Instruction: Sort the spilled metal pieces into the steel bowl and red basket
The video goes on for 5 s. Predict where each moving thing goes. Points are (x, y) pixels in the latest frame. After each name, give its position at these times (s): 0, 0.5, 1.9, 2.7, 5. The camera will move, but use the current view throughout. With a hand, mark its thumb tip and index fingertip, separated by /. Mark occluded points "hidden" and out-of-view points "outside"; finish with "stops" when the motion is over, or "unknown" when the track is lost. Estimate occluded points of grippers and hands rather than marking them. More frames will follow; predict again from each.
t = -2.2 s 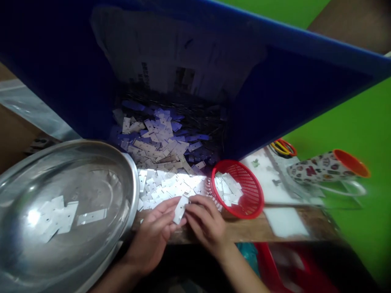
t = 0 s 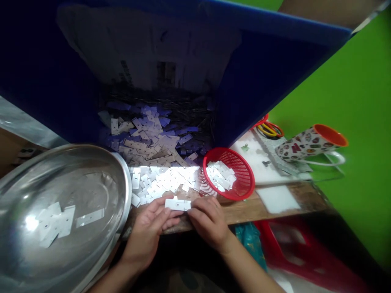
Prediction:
flat metal plate with holes: (178, 204) (238, 180) hidden hidden hidden
flat metal plate with holes: hidden (168, 200) (168, 200) (164, 216) hidden
left hand: (172, 206)/(173, 196) (164, 221)/(166, 208) (150, 225)/(153, 207) (166, 217)/(162, 205) (163, 206)/(163, 210)
right hand: (194, 212)/(188, 211) (236, 187)/(235, 182) (149, 182)/(145, 179) (181, 205)/(180, 201) (167, 191)/(160, 189)

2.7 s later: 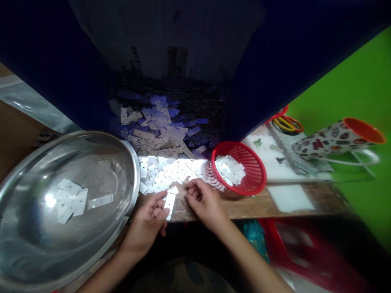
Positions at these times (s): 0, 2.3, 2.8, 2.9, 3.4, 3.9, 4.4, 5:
flat metal plate with holes: hidden hidden (162, 209) (163, 210) (166, 199) (168, 201) (167, 205) (171, 209)
flat metal plate with holes: hidden hidden hidden hidden (178, 185) (178, 197) (174, 202) (182, 204)
left hand: (172, 206)/(168, 195) (169, 195)/(170, 198) (168, 207)/(167, 208) (168, 206)/(167, 202) (168, 200)/(171, 193) (171, 203)/(176, 194) (167, 195)/(171, 197) (159, 186)/(190, 196)
right hand: (188, 196)/(186, 192) (175, 180)/(168, 177) (166, 182)/(162, 178) (167, 181)/(166, 181) (179, 175)/(178, 171) (181, 187)/(177, 186) (173, 198)/(176, 190) (184, 196)/(183, 193)

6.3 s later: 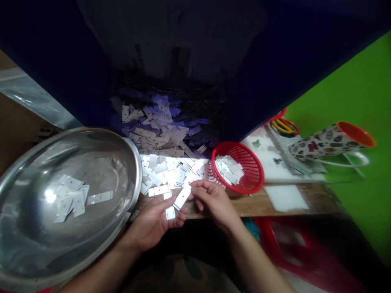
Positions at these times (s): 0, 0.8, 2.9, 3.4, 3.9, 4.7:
flat metal plate with holes: (169, 207) (169, 201) hidden (172, 193) stops
flat metal plate with holes: (183, 196) (193, 191) (117, 204) (97, 201) stops
left hand: (179, 197)/(185, 193) (167, 190)/(184, 189) unknown
right hand: (190, 187)/(189, 188) (198, 205)/(197, 203) (119, 216)/(114, 218) (197, 200)/(192, 198) (180, 198)/(181, 204) (178, 202)/(180, 210)

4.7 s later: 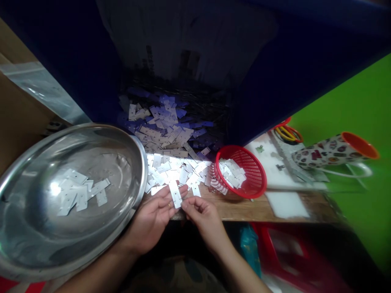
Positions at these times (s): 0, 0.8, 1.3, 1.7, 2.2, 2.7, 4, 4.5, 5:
flat metal plate with holes: (175, 194) (174, 200) (157, 194) (136, 192) (107, 189) stops
flat metal plate with holes: (195, 189) (195, 189) (195, 189) (195, 189) (196, 191) (186, 191) hidden (119, 193) (119, 193)
flat metal plate with holes: hidden hidden hidden hidden hidden hidden hidden (191, 180) (187, 189)
left hand: (170, 199)/(178, 182) (164, 186)/(178, 181) (165, 204)/(172, 197) unknown
right hand: (182, 202)/(182, 210) (185, 208)/(182, 207) (156, 193)/(156, 197) unknown

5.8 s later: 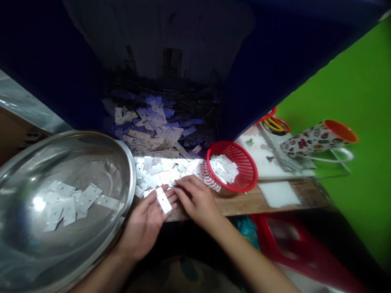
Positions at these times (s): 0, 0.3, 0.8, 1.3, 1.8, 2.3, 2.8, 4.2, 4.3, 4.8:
flat metal plate with holes: (164, 200) (161, 201) (159, 205) (159, 208) (160, 210) (165, 205) (162, 207) (164, 208) (163, 208) (160, 211)
flat metal plate with holes: hidden hidden hidden hidden (176, 183) (179, 198) (166, 205) (164, 204) (164, 203) (161, 206)
flat metal plate with holes: hidden hidden hidden hidden hidden hidden (187, 186) (172, 204) (170, 204) (165, 211)
left hand: (158, 192)/(167, 184) (154, 191)/(165, 186) (156, 195)/(166, 191) (161, 197)/(169, 195) (163, 201)/(169, 198) (163, 193)/(172, 186) (159, 193)/(170, 188) (158, 191)/(168, 183) (157, 191)/(167, 184) (153, 191)/(165, 185)
right hand: (176, 192)/(171, 183) (177, 183)/(169, 172) (182, 183)/(177, 181) (182, 190)/(178, 184) (180, 184)/(175, 182) (180, 194)/(176, 187) (187, 188)/(191, 187) (186, 209)/(182, 204) (183, 213)/(178, 210) (177, 182)/(171, 179)

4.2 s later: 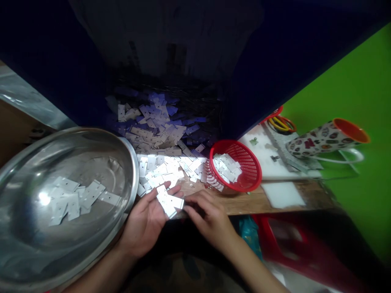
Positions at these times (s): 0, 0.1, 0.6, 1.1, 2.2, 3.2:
flat metal plate with holes: (175, 202) (173, 202) (167, 208) (169, 207) (167, 202) (166, 202)
flat metal plate with holes: hidden hidden (176, 176) (178, 189) (170, 198) (169, 198)
right hand: (189, 207)/(185, 202) (185, 211)/(181, 208) (180, 180)/(174, 176) (183, 191)/(185, 190) (176, 220)/(170, 216) (178, 176)/(173, 176)

